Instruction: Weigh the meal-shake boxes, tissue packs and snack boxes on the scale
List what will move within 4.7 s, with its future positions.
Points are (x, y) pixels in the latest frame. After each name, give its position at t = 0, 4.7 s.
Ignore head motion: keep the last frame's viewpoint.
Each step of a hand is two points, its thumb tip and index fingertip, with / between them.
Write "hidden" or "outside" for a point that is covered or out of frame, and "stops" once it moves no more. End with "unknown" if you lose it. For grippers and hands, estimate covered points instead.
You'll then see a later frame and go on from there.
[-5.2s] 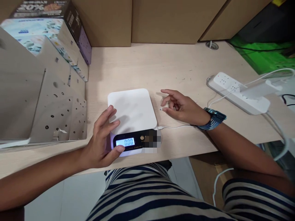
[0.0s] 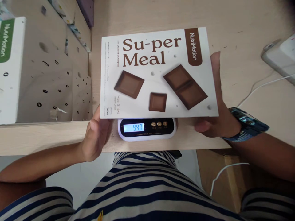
chocolate Su-per Meal box: (158, 74) outside
avocado Su-per Meal box: (30, 72) (142, 100)
right hand: (195, 141)/(213, 52) (174, 155)/(172, 94)

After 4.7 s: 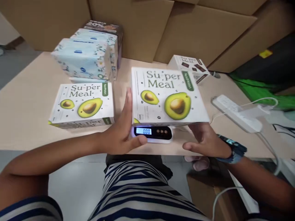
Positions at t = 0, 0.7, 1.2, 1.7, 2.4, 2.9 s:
avocado Su-per Meal box: (167, 98) (156, 97) (154, 96) (152, 96) (156, 95) (162, 95)
right hand: (179, 144)/(173, 106) (214, 108)/(183, 112) (181, 121)/(182, 120) (175, 118)/(175, 123) (184, 111)/(175, 111) (185, 113)/(187, 118)

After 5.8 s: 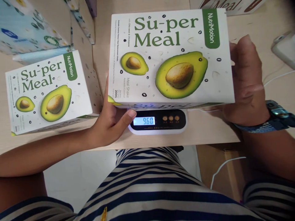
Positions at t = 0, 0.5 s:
left hand: (136, 119)/(134, 75) (134, 113)/(118, 65)

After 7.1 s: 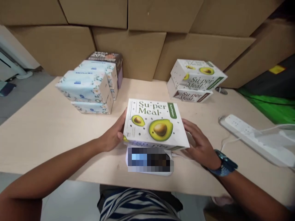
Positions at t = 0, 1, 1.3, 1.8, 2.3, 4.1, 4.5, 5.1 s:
avocado Su-per Meal box: (154, 124) (156, 123) (156, 122) (157, 120) (156, 120) (157, 119) stops
left hand: (116, 128)/(135, 109) (128, 158)/(124, 107) (129, 156)/(127, 106) (130, 154)/(130, 105) (127, 157)/(127, 105) (129, 155)/(130, 108) (129, 155)/(131, 108) (133, 152)/(136, 108)
right hand: (179, 145)/(179, 123) (182, 148)/(183, 128) (182, 147)/(185, 128) (181, 147)/(186, 128) (181, 148)/(183, 130) (181, 151)/(182, 131) (181, 149)/(187, 131) (183, 150)/(186, 131)

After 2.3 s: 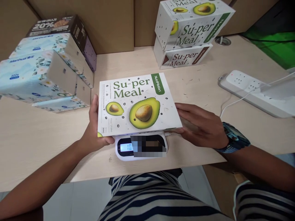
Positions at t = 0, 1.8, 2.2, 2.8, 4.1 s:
left hand: (112, 156)/(96, 95) (115, 152)/(104, 97) (115, 152)/(103, 97) (116, 151)/(105, 97) (116, 147)/(104, 96)
right hand: (172, 129)/(170, 111) (173, 132)/(170, 112) (172, 130)/(174, 112) (174, 131)/(173, 112) (179, 128)/(174, 111)

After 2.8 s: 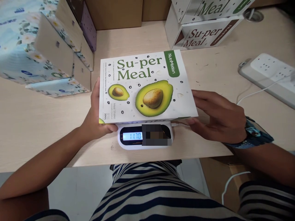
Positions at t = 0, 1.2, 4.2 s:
light blue floral tissue pack: (32, 50) (32, 50) (108, 12)
right hand: (182, 120)/(188, 97) (189, 118)/(188, 96) unknown

